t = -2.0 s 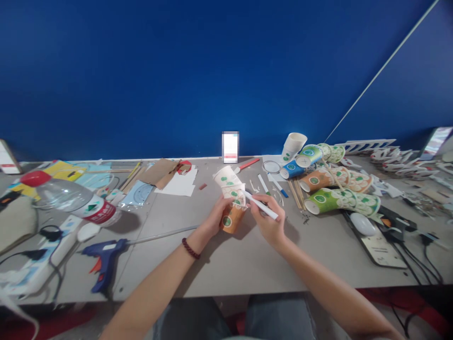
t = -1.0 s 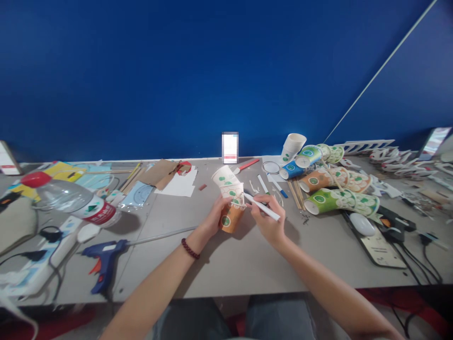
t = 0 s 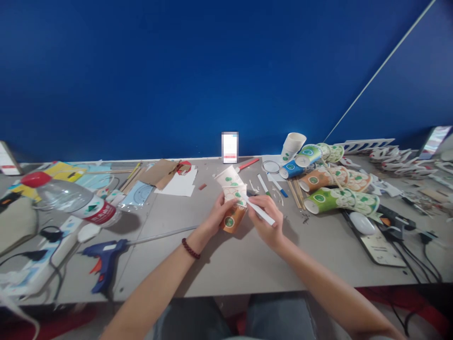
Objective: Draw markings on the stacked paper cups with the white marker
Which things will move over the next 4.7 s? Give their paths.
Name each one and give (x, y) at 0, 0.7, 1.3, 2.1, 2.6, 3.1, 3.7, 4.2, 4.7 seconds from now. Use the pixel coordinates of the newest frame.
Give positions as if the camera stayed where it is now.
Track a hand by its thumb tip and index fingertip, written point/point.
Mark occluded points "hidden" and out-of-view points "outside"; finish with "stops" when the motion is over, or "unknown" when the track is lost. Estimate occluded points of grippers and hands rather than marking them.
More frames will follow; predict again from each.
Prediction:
right hand: (251, 206)/(249, 204) (250, 205)/(249, 203) (252, 204)/(251, 201) (252, 203)/(253, 201) (252, 203)/(253, 201) (253, 203)/(254, 200) (255, 203)/(257, 199) (252, 203)/(251, 202) (252, 203)/(251, 201)

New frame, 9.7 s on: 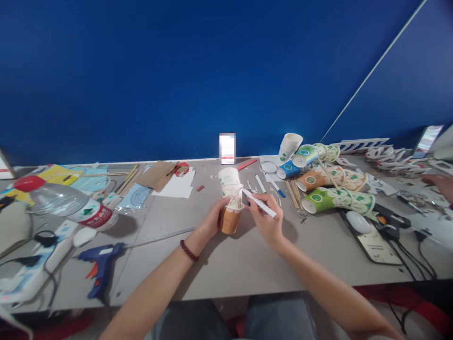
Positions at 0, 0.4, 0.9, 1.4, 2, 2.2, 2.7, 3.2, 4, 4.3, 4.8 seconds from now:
left hand: (230, 196)/(239, 198) (230, 196)/(239, 196) (231, 196)/(238, 198) (230, 197)/(238, 199) (231, 195)/(236, 193) (232, 197)/(233, 191) stops

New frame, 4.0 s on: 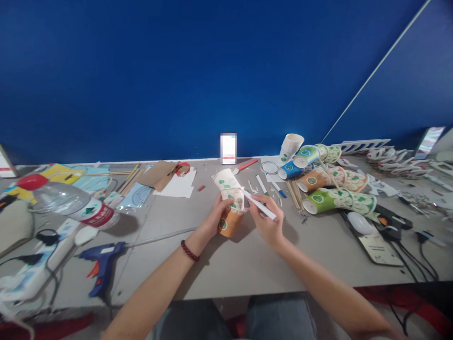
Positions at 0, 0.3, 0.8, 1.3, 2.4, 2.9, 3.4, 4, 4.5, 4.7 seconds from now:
white marker: (260, 205) (260, 205) (260, 205) (260, 205) (262, 206) (261, 215) (261, 216) (260, 214) stops
left hand: (235, 198)/(233, 190) (234, 198)/(233, 190) (234, 198)/(232, 191) (233, 198)/(232, 189) (227, 192)/(237, 195) (229, 194)/(242, 197) (236, 201)/(242, 198) (233, 199)/(239, 199) (238, 202)/(239, 198) (239, 202)/(240, 198)

